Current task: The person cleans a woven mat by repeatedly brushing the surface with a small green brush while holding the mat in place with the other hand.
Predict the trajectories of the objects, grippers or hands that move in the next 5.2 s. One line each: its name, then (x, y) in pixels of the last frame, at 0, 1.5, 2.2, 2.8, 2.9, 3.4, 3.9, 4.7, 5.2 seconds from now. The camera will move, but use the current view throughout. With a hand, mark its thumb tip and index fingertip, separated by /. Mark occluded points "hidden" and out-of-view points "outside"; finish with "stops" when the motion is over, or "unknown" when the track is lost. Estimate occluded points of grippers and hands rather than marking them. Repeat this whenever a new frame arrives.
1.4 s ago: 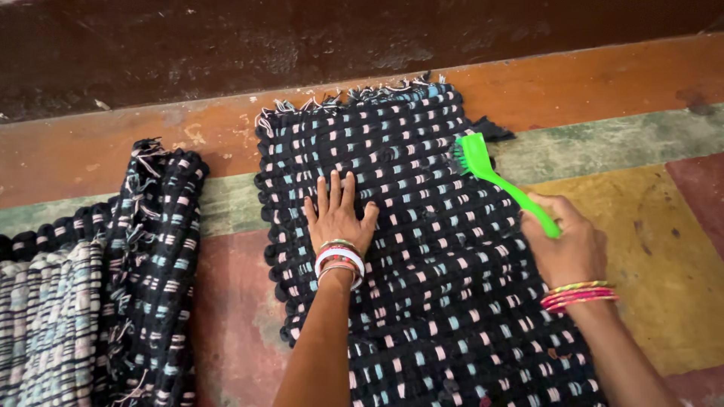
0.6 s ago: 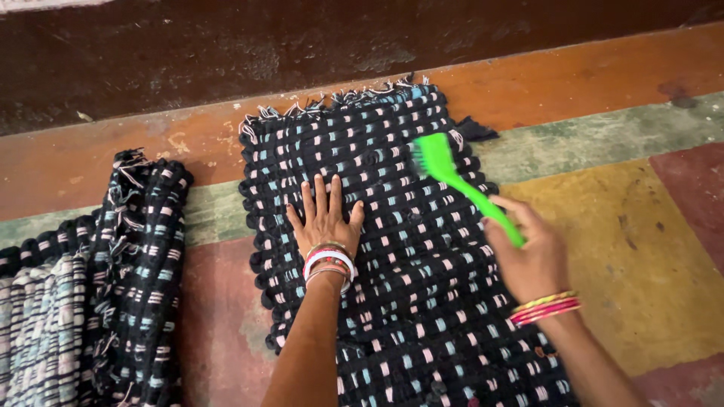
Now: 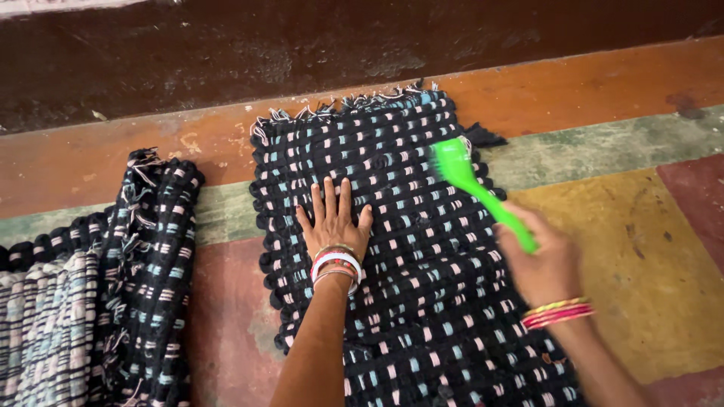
green scrub brush: (477, 190) (413, 211) (430, 202) (403, 215) (441, 203) (445, 198) (418, 208) (449, 195) (447, 203)
left hand: (367, 207)/(342, 178) (297, 222)/(294, 198) (296, 230)/(286, 196) (309, 217)/(289, 194) (331, 220)/(303, 192) (345, 219)/(335, 186) (363, 213)/(334, 183) (385, 203)/(358, 173) (386, 205)/(364, 175)
right hand: (501, 227)/(508, 203) (444, 251)/(448, 231) (460, 237)/(463, 216) (435, 255)/(435, 230) (472, 239)/(475, 217) (474, 238)/(477, 213) (450, 247)/(455, 221) (479, 232)/(484, 212) (477, 239)/(482, 217)

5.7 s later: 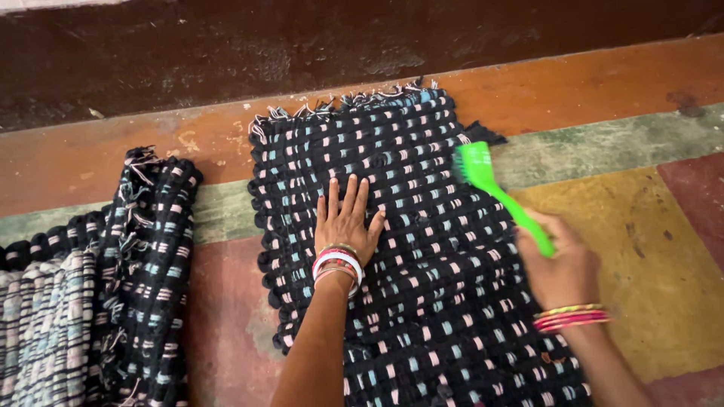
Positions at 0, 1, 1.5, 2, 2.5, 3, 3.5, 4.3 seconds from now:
green scrub brush: (499, 194) (466, 201) (407, 216) (357, 224) (454, 203) (464, 186) (396, 202) (435, 192)
left hand: (383, 212)/(363, 178) (331, 215)/(303, 189) (298, 220)/(295, 198) (306, 217)/(292, 197) (356, 241)/(338, 205) (349, 208)/(345, 180) (295, 227)/(286, 194) (299, 223)/(284, 192)
right hand: (522, 231)/(530, 210) (492, 238)/(499, 216) (439, 251)/(442, 226) (394, 253)/(397, 227) (477, 243)/(484, 219) (480, 219)/(492, 197) (429, 242)/(431, 221) (452, 226)/(463, 206)

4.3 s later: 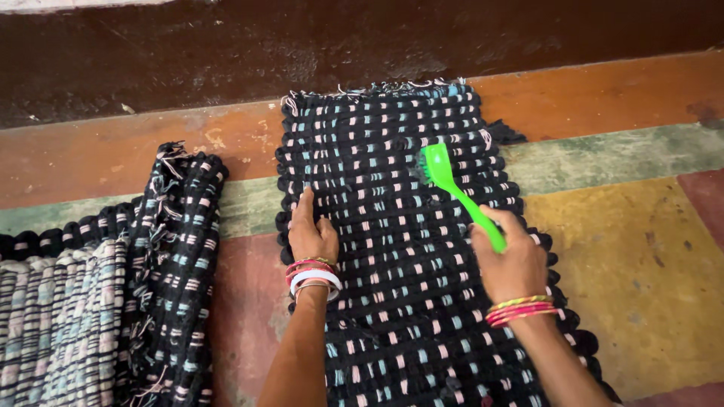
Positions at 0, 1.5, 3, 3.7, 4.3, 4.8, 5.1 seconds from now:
green scrub brush: (457, 193) (432, 204) (516, 197) (506, 205) (465, 204) (454, 204) (371, 228)
left hand: (319, 220)/(306, 189) (367, 207)/(351, 175) (379, 212)/(373, 178) (370, 215)/(356, 180) (343, 210)/(320, 182) (320, 203)/(307, 180) (317, 204)/(306, 180)
right hand: (474, 227)/(484, 208) (462, 239)/(468, 218) (545, 227)/(550, 206) (531, 239)/(539, 216) (490, 240)/(496, 217) (474, 241)/(478, 215) (402, 266)/(403, 240)

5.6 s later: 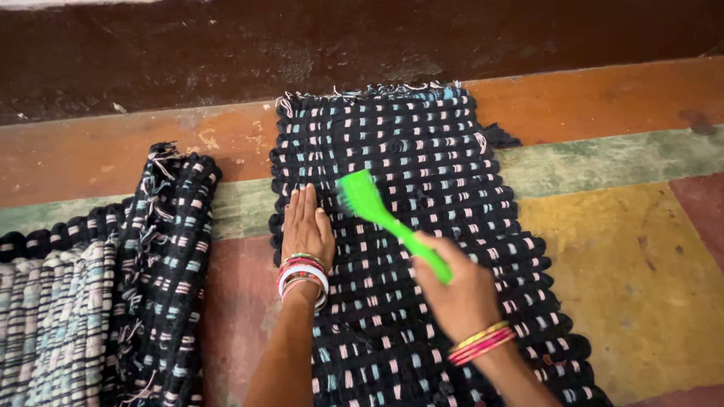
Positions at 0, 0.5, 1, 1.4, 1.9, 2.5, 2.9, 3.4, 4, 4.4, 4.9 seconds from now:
green scrub brush: (389, 223) (466, 200) (449, 191) (393, 211) (444, 195) (467, 198) (447, 203) (430, 205) (456, 203) (517, 202) (494, 201)
left hand: (318, 210)/(308, 184) (322, 211)/(313, 189) (320, 211)/(312, 191) (321, 210)/(313, 191) (324, 211)/(312, 191) (335, 216)/(316, 185) (335, 217)/(317, 183) (342, 217)/(336, 185) (364, 212)/(337, 180) stops
right hand: (423, 262)/(427, 236) (479, 237)/(489, 211) (470, 227)/(470, 200) (417, 246)/(420, 219) (463, 243)/(461, 210) (485, 239)/(488, 210) (473, 246)/(473, 217) (455, 242)/(453, 217) (486, 239)/(488, 212) (536, 244)/(540, 216) (511, 241)/(513, 213)

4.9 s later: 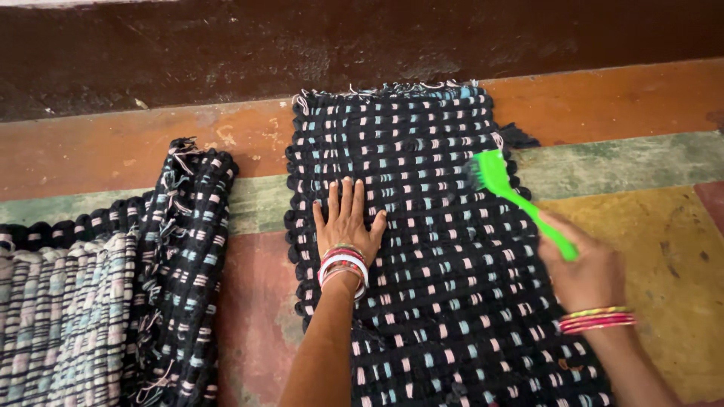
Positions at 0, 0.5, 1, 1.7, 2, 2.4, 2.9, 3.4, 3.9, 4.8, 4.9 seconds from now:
green scrub brush: (518, 199) (484, 202) (446, 209) (440, 197) (530, 188) (450, 190) (477, 179) (507, 186) (484, 186) (481, 188) (444, 196)
left hand: (384, 212)/(356, 178) (382, 211)/(355, 178) (382, 213)/(356, 180) (382, 211)/(356, 178) (382, 211)/(356, 178) (371, 205)/(343, 175) (365, 204)/(338, 176) (367, 204)/(338, 178) (375, 214)/(349, 178) (348, 209)/(326, 184) (349, 209)/(327, 185)
right hand: (536, 240)/(538, 212) (496, 263)/(490, 223) (472, 265)/(468, 228) (465, 245)/(459, 212) (537, 232)/(536, 196) (469, 231)/(467, 202) (497, 221)/(500, 188) (517, 236)/(513, 200) (507, 231)/(497, 196) (502, 236)/(498, 199) (468, 244)/(461, 210)

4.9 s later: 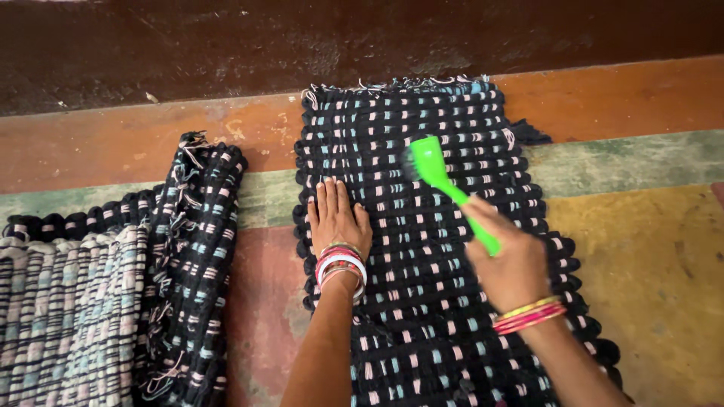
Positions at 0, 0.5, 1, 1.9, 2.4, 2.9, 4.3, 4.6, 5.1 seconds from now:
green scrub brush: (452, 192) (553, 188) (543, 185) (489, 181) (526, 185) (458, 196) (474, 186) (415, 202) (506, 183)
left hand: (358, 205)/(336, 180) (377, 207)/(376, 173) (398, 204)/(374, 171) (404, 210)/(377, 171) (404, 211)/(378, 172) (376, 203)/(360, 171) (361, 204)/(335, 175) (347, 197)/(331, 175) (360, 203)/(336, 175)
right hand: (476, 240)/(470, 206) (565, 232)/(566, 196) (567, 229)/(563, 195) (506, 240)/(505, 200) (535, 232)/(533, 194) (492, 250)/(482, 212) (496, 236)/(487, 196) (447, 256)/(433, 214) (529, 225)/(522, 185)

